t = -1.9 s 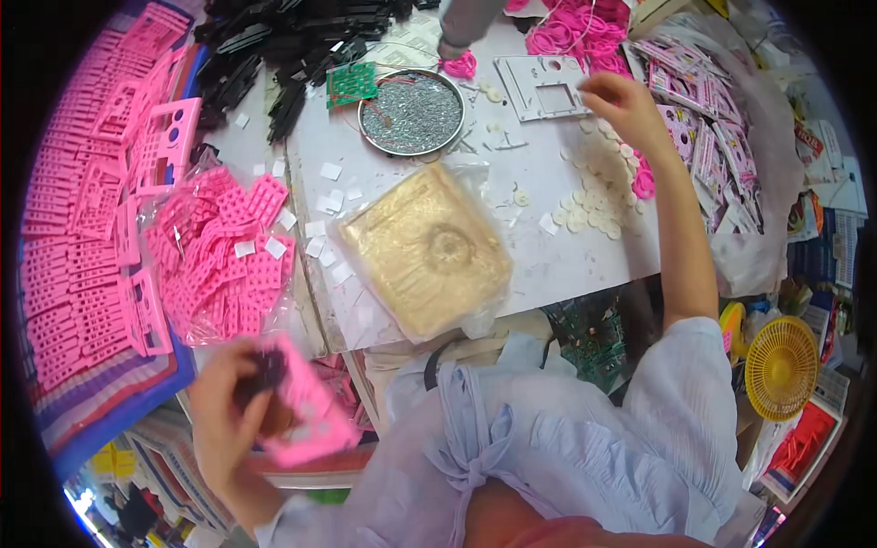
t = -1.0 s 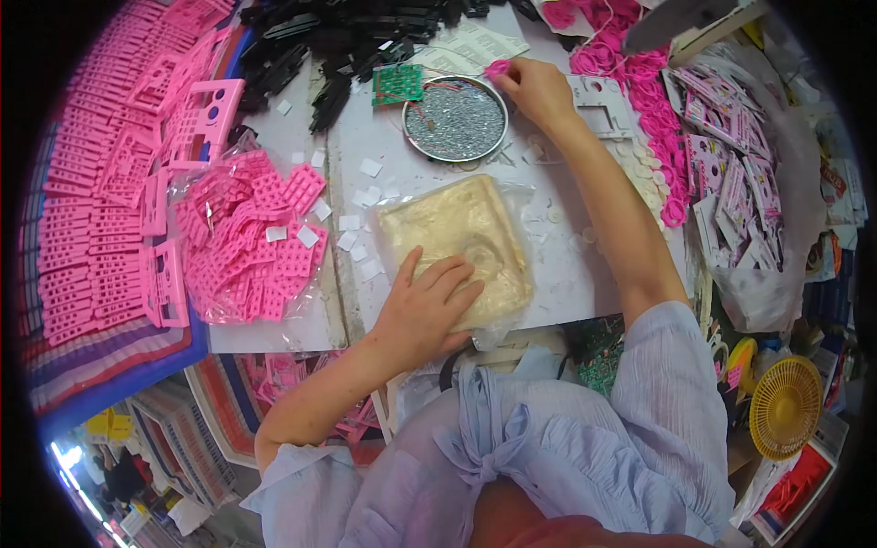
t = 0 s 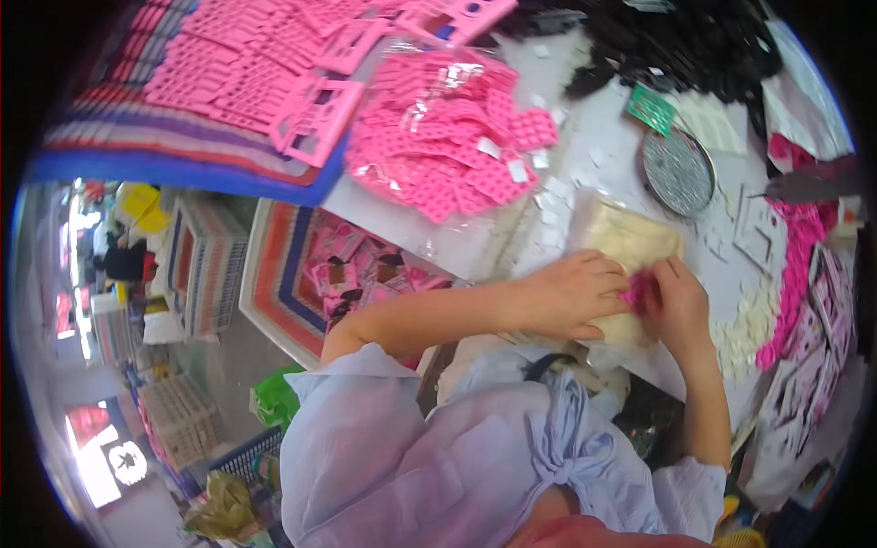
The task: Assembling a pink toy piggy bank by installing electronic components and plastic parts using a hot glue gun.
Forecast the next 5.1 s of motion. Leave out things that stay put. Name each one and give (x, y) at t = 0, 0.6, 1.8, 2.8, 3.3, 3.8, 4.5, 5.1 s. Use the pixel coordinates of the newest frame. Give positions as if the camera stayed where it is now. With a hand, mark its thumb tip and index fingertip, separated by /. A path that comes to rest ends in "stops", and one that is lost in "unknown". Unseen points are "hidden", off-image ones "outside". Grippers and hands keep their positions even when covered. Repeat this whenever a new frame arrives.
pink plastic front panel: (318, 121) (323, 109) (605, 238) (665, 230) (659, 206) (639, 227) (626, 238) (609, 239)
Hello Kitty printed faceplate with white back: (758, 230) (758, 230) (758, 230) (579, 210) (468, 172) (569, 228) (555, 236) (553, 241)
left hand: (598, 321)/(622, 291) (346, 131)/(321, 115) (563, 231)/(546, 158) (601, 256)/(611, 208) (540, 204)/(467, 107) (600, 279)/(556, 168) (588, 292)/(564, 175) (544, 173)/(564, 176)
right hand: (648, 289)/(651, 276) (693, 332)/(696, 317) (788, 253)/(793, 248) (694, 293)/(715, 221) (681, 247)/(668, 208) (648, 294)/(665, 218) (625, 310)/(651, 221) (629, 312)/(632, 242)

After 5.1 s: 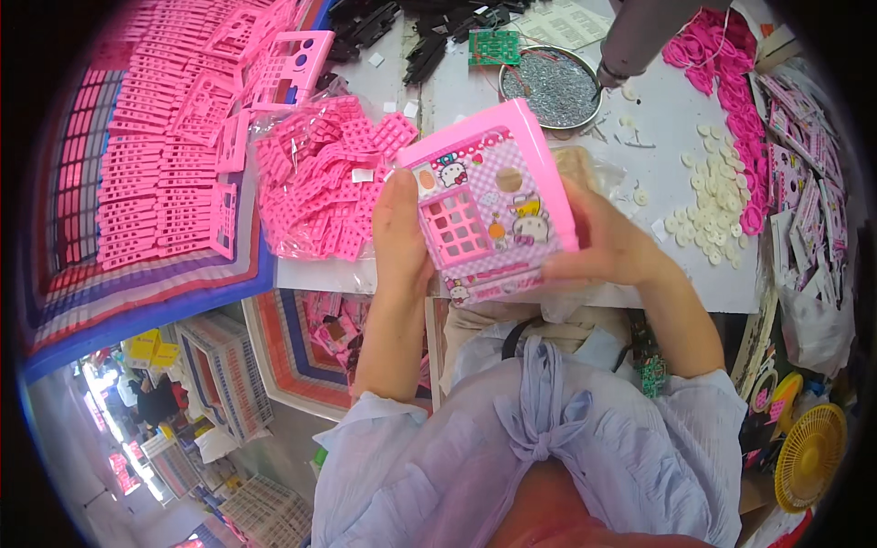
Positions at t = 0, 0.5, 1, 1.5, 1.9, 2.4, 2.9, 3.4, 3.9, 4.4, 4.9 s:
pink plastic front panel: (489, 199) (514, 180) (526, 165) (544, 224) (541, 213) (541, 213) (535, 211) (534, 212) (536, 216) stops
Hello Kitty printed faceplate with white back: (482, 216) (512, 196) (524, 180) (533, 193) (528, 181) stops
small white plastic disc: hidden hidden hidden hidden hidden hidden (575, 246) hidden hidden hidden (563, 231)
gray electric screwdriver: (644, 34) (644, 34) (644, 34) (644, 34) (644, 34) (644, 34) (644, 34) (644, 34) hidden hidden (772, 75)
left hand: (402, 174)/(427, 163) (425, 195)/(463, 193) (431, 140)/(444, 135) (497, 299)/(516, 265) (536, 304)/(544, 253) (543, 279)/(547, 244) (560, 273)/(557, 248) (547, 269)/(548, 234) (547, 269)/(549, 235) (548, 264)/(549, 230) (561, 96)/(546, 99)
right hand: (542, 257)/(518, 188) (569, 262)/(554, 200) (585, 243)/(568, 185) (597, 228)/(577, 181) (608, 218)/(597, 174) (672, 165)/(669, 152) (586, 245)/(583, 230) (576, 226)/(578, 219) (575, 227)/(579, 218) (575, 221)/(584, 211) unknown

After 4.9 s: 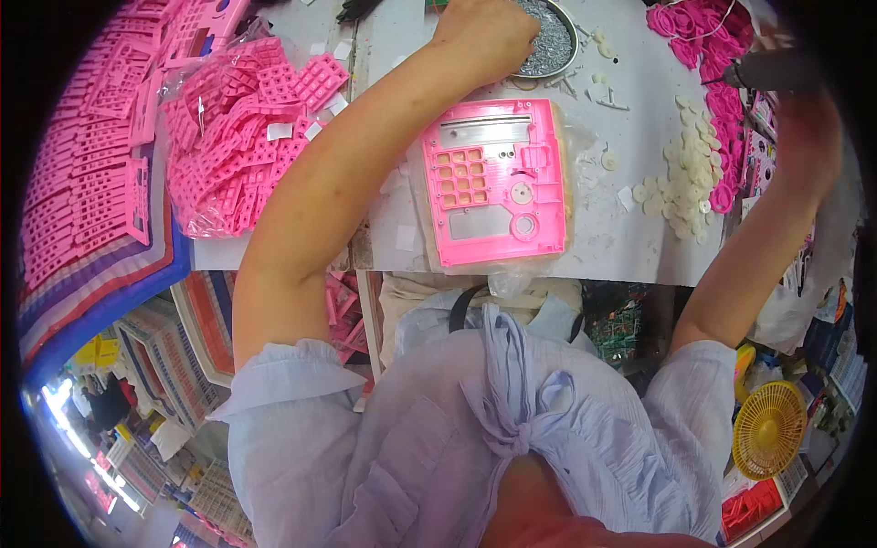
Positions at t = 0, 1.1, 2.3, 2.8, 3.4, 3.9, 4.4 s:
gray electric screwdriver: (774, 71) (718, 233) (751, 63) hidden hidden hidden hidden
pink button keypad: (319, 81) (319, 81) (339, 77) (354, 83) stops
pink plastic front panel: (206, 27) (206, 27) (206, 27) (206, 27) (206, 27) (207, 21) (195, 9)
left hand: (525, 43)/(505, 45) (532, 227)/(514, 199) (312, 73)/(298, 68) (409, 200)/(408, 169) (367, 190)/(373, 179) (199, 30)/(182, 36) (172, 6)/(166, 13)

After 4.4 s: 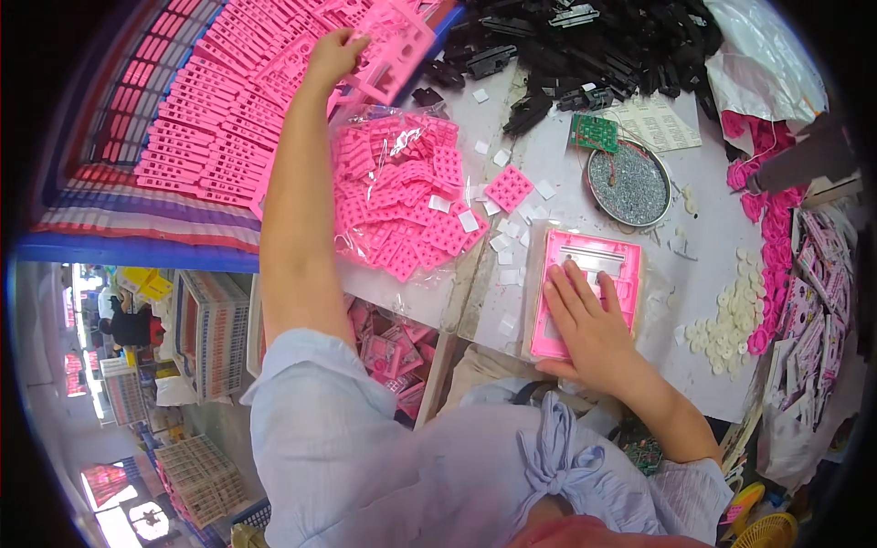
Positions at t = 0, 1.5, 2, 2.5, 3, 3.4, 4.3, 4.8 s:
pink plastic front panel: (388, 52) (432, 86) stops
green and brown circuit board with wires: (595, 133) (595, 133) (598, 131) (645, 181) (561, 264) (544, 270) (516, 277) (602, 364)
left hand: (371, 38)/(360, 39) (516, 152)/(501, 117) (575, 132)/(563, 143) (572, 167)/(595, 157) (533, 251)/(554, 246) (520, 261)/(543, 241) (478, 268)/(496, 240) (565, 352)/(582, 344)
right hand: (544, 368)/(551, 287) (708, 526)/(745, 498) outside/(774, 516) (688, 234)/(641, 200) (615, 264)/(582, 252) (598, 260)/(573, 290) (595, 338)/(587, 358) (622, 388)/(625, 345)

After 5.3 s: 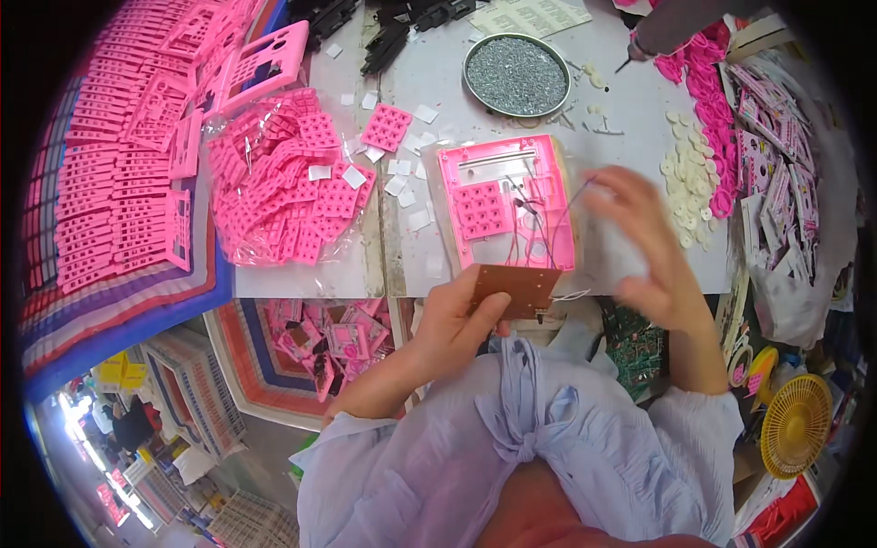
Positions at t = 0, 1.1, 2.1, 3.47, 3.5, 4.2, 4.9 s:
gray electric screwdriver: (678, 23) (678, 23) (678, 23) (678, 23) (678, 23) (697, 174) (684, 192)
green and brown circuit board with wires: (515, 290) (502, 208) (483, 206) (483, 197) stops
left hand: (498, 294)/(513, 278) (472, 342)/(468, 273) (483, 262)/(482, 226) (504, 60)/(486, 61) (512, 57)/(497, 58) (527, 235)/(516, 227) (527, 233)/(512, 230)
right hand: (598, 273)/(596, 205) (509, 196)/(503, 185) (498, 180)/(491, 142) (673, 90)/(687, 38) (710, 59)/(718, 19) (575, 220)/(568, 121) (559, 228)/(568, 144)

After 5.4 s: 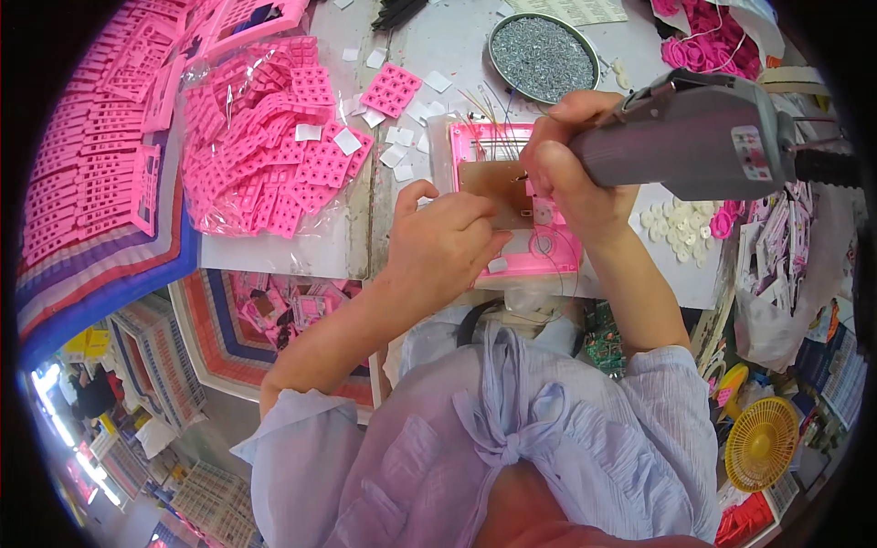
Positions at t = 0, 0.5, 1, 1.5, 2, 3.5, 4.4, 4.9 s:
gray electric screwdriver: (678, 141) (654, 148) (704, 184) (733, 217) (681, 153) (723, 162) (616, 208) (655, 226)
left hand: (496, 238)/(482, 235) (489, 242)/(482, 234) (495, 213)/(491, 208) (519, 224)/(501, 224) (486, 223)/(486, 218) (529, 50)/(520, 46) (533, 34)/(529, 33) (489, 236)/(490, 226)
right hand: (529, 150)/(549, 109) (514, 157)/(534, 123) (566, 172)/(586, 93) (616, 221)/(639, 116) (538, 157)/(557, 109) (595, 174)/(602, 99) (493, 230)/(503, 186) (537, 238)/(548, 148)

